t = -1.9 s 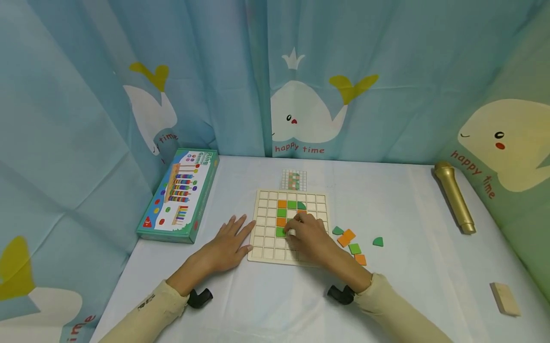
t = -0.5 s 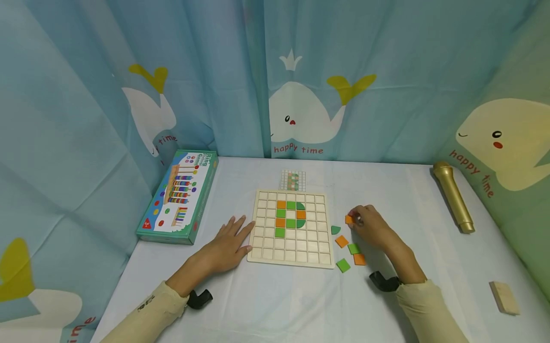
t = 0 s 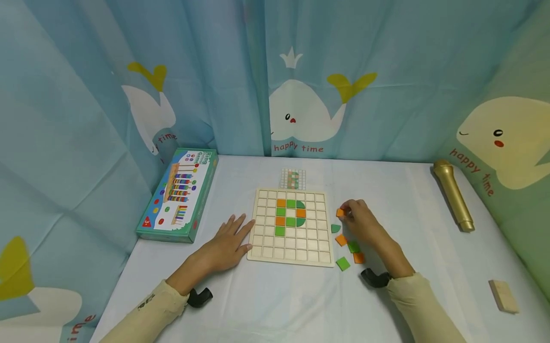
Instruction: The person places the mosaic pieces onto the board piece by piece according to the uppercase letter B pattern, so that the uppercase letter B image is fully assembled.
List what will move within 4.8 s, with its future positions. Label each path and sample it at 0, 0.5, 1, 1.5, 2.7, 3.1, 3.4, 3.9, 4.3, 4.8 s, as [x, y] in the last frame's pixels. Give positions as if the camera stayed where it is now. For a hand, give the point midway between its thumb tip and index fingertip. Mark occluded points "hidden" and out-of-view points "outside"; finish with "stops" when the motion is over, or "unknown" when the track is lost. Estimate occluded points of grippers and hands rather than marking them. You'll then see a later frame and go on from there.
orange square tile: [340, 212] [295, 229] [290, 232] stops
dark green quarter-circle tile: [335, 228] [335, 228] [335, 228] [335, 228] [337, 224] [337, 219] [335, 221] [327, 222] [306, 231] [302, 233]
right hand: [350, 214] [308, 231] [302, 238] [313, 235] [348, 224] [349, 220] [347, 224] [338, 226] [318, 234] [312, 236]

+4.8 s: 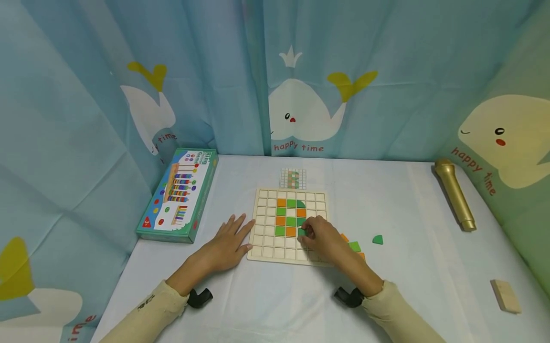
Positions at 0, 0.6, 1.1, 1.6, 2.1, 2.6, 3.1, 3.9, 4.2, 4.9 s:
orange square tile: [345, 237] [345, 237] [345, 237] [340, 234] [341, 228] [338, 221] [293, 235] [280, 241] stops
right hand: [312, 236] [310, 237] [341, 237] [349, 236] [351, 229] [347, 222] [304, 237] [290, 247] [306, 246] [363, 245]

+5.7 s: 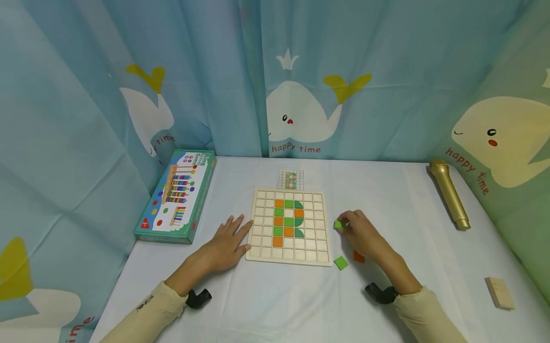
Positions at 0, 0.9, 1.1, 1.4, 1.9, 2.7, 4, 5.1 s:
light green square tile: [338, 225] [300, 242] stops
light green square tile: [341, 262] [341, 262] [341, 262] [341, 262] [341, 262] [341, 262] [332, 228] [277, 252]
right hand: [349, 226] [312, 249] [311, 248] [312, 249] [350, 247] [352, 261] [343, 229] [289, 258]

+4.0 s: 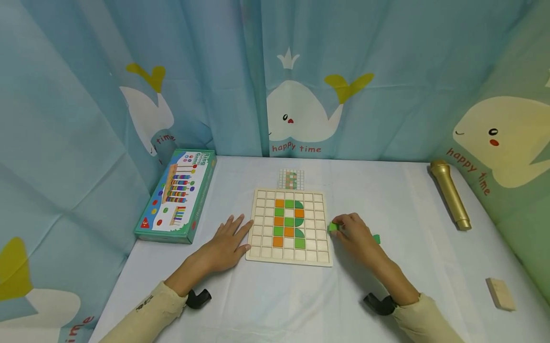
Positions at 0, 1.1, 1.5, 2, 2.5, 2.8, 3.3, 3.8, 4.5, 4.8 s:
light green square tile: [333, 228] [277, 252] stops
orange square tile: [359, 257] [359, 257] [359, 257] [358, 255] [356, 254] [356, 252] [346, 238] [304, 243] [288, 253] [289, 254]
right hand: [343, 230] [289, 258] [293, 257] [349, 253] [366, 258] [366, 256] [356, 242] [316, 244] [300, 257] [302, 256]

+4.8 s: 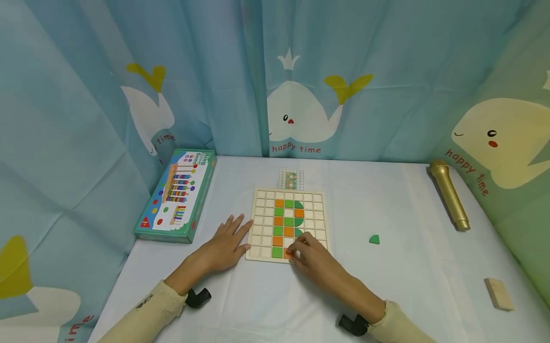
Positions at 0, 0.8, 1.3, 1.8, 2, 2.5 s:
dark green quarter-circle tile: [375, 239] [375, 236] [369, 238] [368, 236] [362, 237] hidden
right hand: [302, 256] [379, 237] [378, 239] [376, 239] [371, 240] unknown

